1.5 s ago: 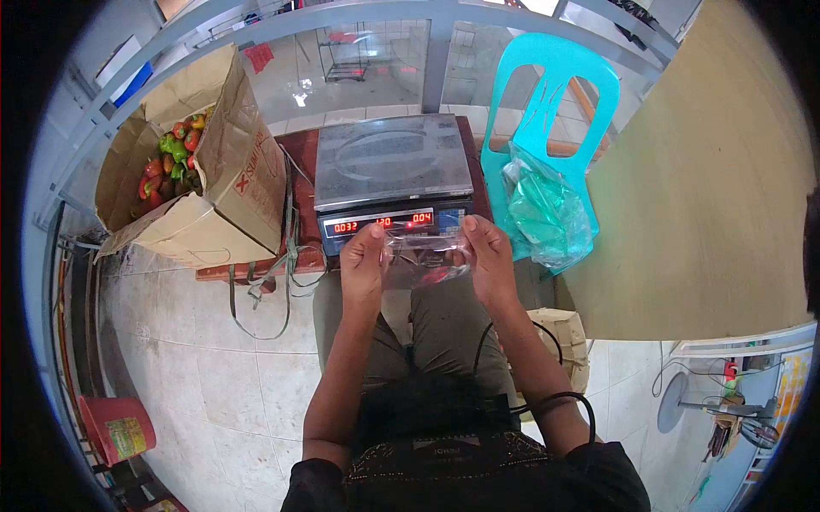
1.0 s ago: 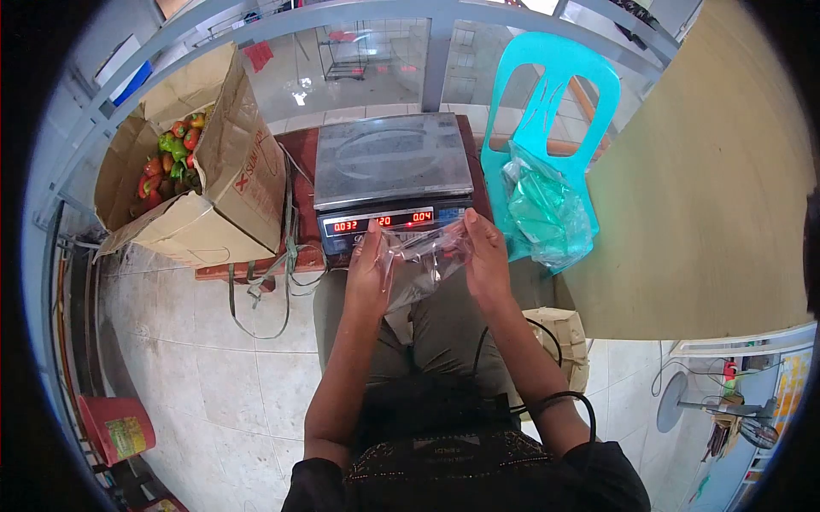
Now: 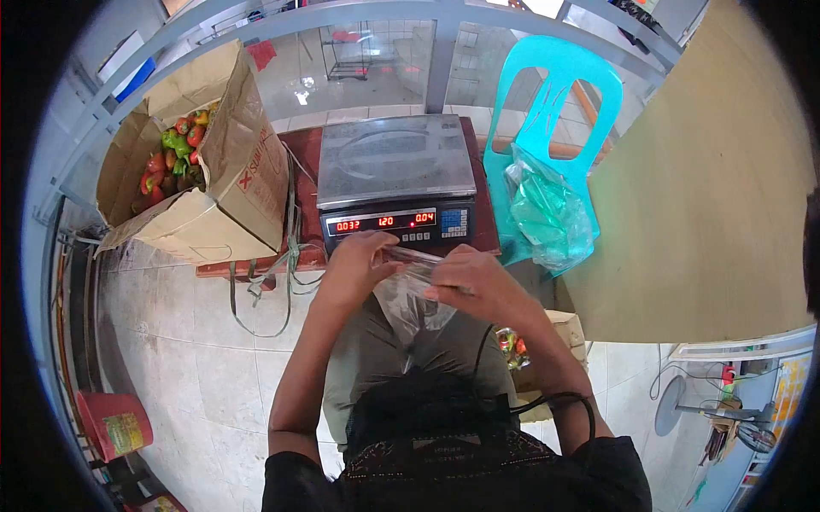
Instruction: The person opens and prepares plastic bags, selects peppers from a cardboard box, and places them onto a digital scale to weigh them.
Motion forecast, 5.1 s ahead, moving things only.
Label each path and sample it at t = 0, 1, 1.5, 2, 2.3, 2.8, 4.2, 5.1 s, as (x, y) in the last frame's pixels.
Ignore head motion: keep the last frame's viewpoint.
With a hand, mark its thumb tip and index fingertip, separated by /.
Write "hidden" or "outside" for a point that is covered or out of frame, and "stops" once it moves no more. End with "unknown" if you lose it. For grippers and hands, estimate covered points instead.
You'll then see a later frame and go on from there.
clear plastic bag: (413, 289) (426, 256) (419, 257) (420, 269) (408, 265) (420, 262) (412, 262) (423, 253)
left hand: (394, 259)/(386, 250) (407, 265)/(408, 261) (385, 248)/(391, 246) (394, 263)/(397, 260) (374, 250)/(384, 247) (394, 277)/(378, 283) (370, 265)/(381, 274) (394, 278)/(388, 263)
right hand: (432, 294)/(440, 286) (460, 226)/(463, 234) (445, 252)/(449, 244) (446, 248)/(444, 249) (437, 261)/(437, 252) (450, 249)/(449, 238) (442, 240)/(442, 224) (456, 244)/(448, 223)

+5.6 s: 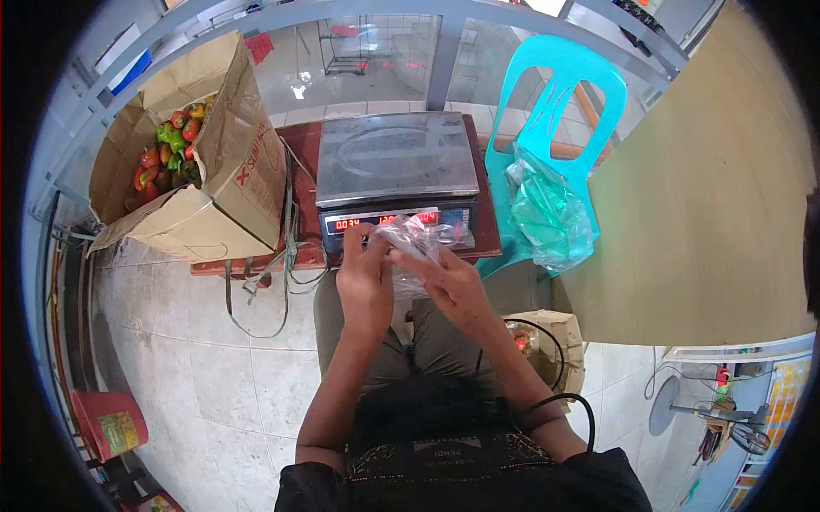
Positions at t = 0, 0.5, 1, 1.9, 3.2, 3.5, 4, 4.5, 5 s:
clear plastic bag: (413, 246) (407, 233) (366, 236) (373, 261) (367, 262) (361, 270) (376, 255) stops
brownish-red pepper: hidden hidden hidden hidden hidden hidden (152, 98) (396, 135) (386, 161)
left hand: (380, 258)/(388, 232) (383, 257)/(387, 232) (330, 264)/(335, 243) (355, 273)/(358, 261) (353, 268)/(353, 258) (354, 266)/(351, 254) (355, 266)/(355, 259) stops
right hand: (427, 275)/(408, 246) (435, 252)/(433, 235) (420, 254)/(413, 241) (163, 189)/(153, 190) (194, 199)/(190, 196) (179, 202)/(178, 191) (157, 75)/(168, 67) (405, 150)/(407, 127) (404, 174)/(393, 138)

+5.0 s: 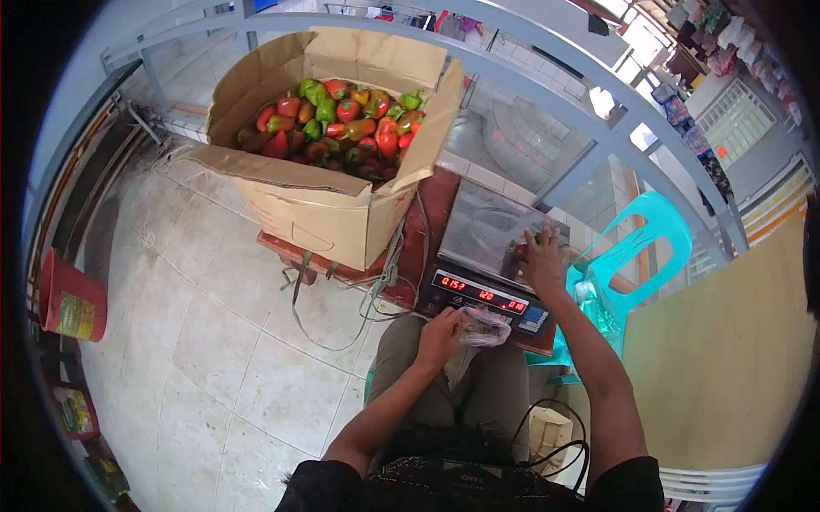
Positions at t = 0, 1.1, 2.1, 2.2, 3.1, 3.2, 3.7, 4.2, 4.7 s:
clear plastic bag: (483, 328) (476, 319) (468, 319) (463, 320) (469, 318) (466, 320) (475, 322) (464, 325) (481, 323)
plump red pepper: hidden (333, 125) (333, 125) (333, 125) (333, 125) (333, 125) (333, 125) (334, 130) (425, 44)
right hand: (523, 266)/(528, 233) (349, 109)/(346, 99) (321, 110)/(329, 83) (320, 120)/(324, 81) (332, 136)/(326, 104) (327, 133)/(325, 103) (363, 105)/(353, 106) (337, 128)/(334, 122) (384, 61)/(406, 27)

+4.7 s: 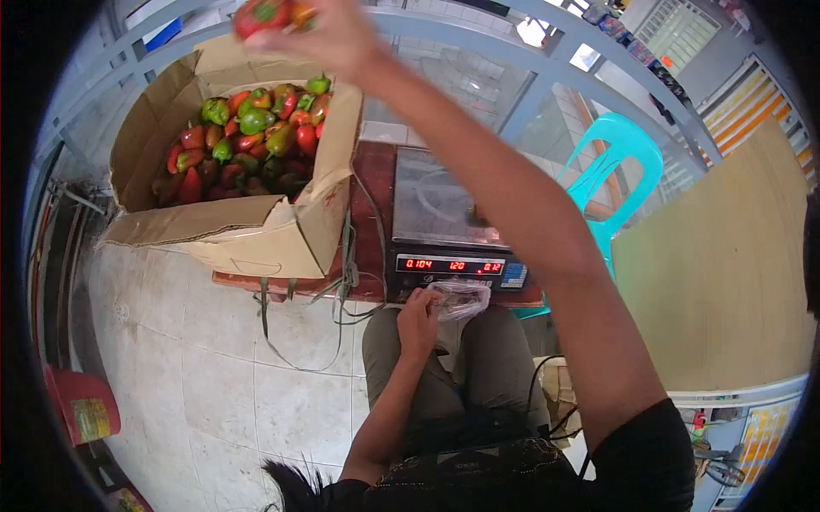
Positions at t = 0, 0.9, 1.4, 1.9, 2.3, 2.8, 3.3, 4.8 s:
clear plastic bag: (459, 300) (467, 306) (468, 307) stops
round green pepper: hidden (547, 222) (547, 222) (537, 221) (535, 209) (530, 187) (506, 199) (506, 199)
plump red pepper: (261, 18) (465, 181) (468, 188) stops
slim red pepper: (302, 15) (460, 163) (458, 173) (467, 174) (467, 174) (467, 174) (467, 174) (476, 125)
left hand: (435, 305)/(438, 297) (440, 309)/(447, 300) (441, 311)/(449, 301) stops
right hand: (249, 56)/(269, 8) (458, 196)/(459, 171) (473, 198)/(468, 176) (538, 234)/(538, 209) (531, 229)/(533, 213) (530, 199)/(535, 179) (511, 188)/(504, 171) (493, 135)/(495, 128)

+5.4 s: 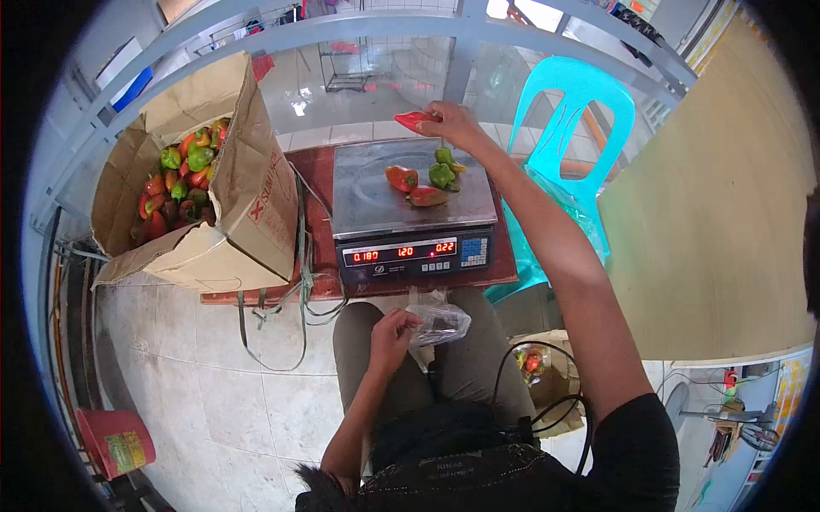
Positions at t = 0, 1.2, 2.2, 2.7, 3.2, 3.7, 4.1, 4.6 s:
clear plastic bag: (437, 320) (435, 317) (427, 315) (419, 311) stops
round green pepper: (441, 175) (441, 175) (424, 170) (166, 97) hidden hidden hidden hidden
slim red pepper: (414, 122) (177, 164) stops
left hand: (405, 332)/(416, 321) (405, 326)/(415, 316) (404, 321)/(406, 314) (400, 317)/(402, 310) (391, 318)/(393, 310) stops
right hand: (418, 128)/(426, 119) (430, 143)/(435, 142) (433, 180)/(428, 160) (172, 118)/(171, 87) (243, 148)/(246, 144) (235, 156)/(241, 152) (232, 117)/(234, 110) (256, 50)/(253, 31)

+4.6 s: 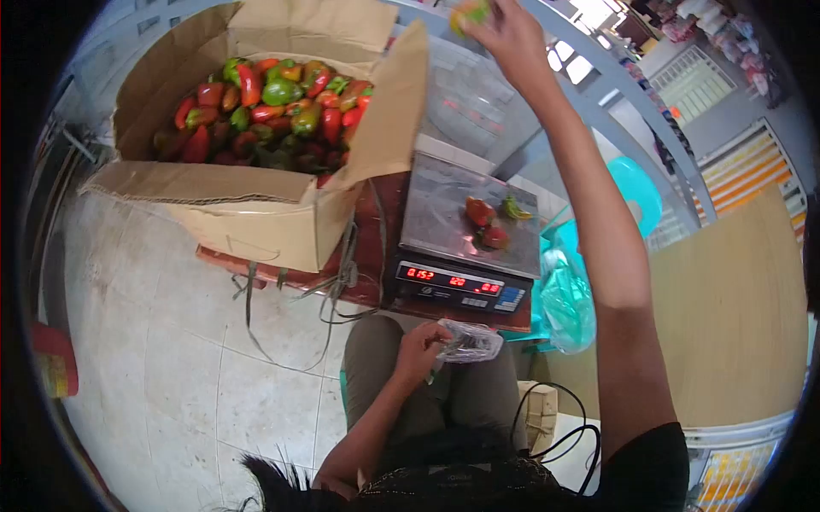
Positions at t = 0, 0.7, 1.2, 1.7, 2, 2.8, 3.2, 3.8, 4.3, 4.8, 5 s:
clear plastic bag: (469, 342) (476, 351) (480, 351) (485, 360) (475, 359) (475, 351) (470, 346) (525, 354) (523, 354) (497, 373) (489, 366)
brownish-red pepper: (493, 238) (493, 238) (493, 238) (493, 238) (487, 235) (505, 188) (516, 249) (525, 360) (510, 350) hidden hidden
plump red pepper: (478, 212) (478, 212) (478, 212) (478, 212) (478, 212) (478, 212) (471, 208) (507, 373) (504, 364) hidden hidden
small green-orange pepper: (469, 14) (511, 220) (523, 226) stops
left hand: (438, 345)/(447, 338) (445, 352)/(458, 344) (450, 361)/(465, 351) (454, 365)/(469, 358) (446, 365)/(458, 358) (440, 360)/(455, 350) (438, 355)/(451, 344) (501, 372)/(529, 353) (513, 377)/(508, 372) (501, 363)/(494, 371) (492, 351)/(487, 359)
right hand: (465, 27)/(471, 6) (511, 228)/(512, 207) (538, 234)/(539, 217) (518, 240)/(518, 228) (494, 244)/(503, 227) (499, 197)/(502, 179) (478, 212)/(487, 189) (542, 380)/(523, 346) (534, 371)/(529, 339) (493, 379)/(498, 356) (489, 377)/(489, 359)

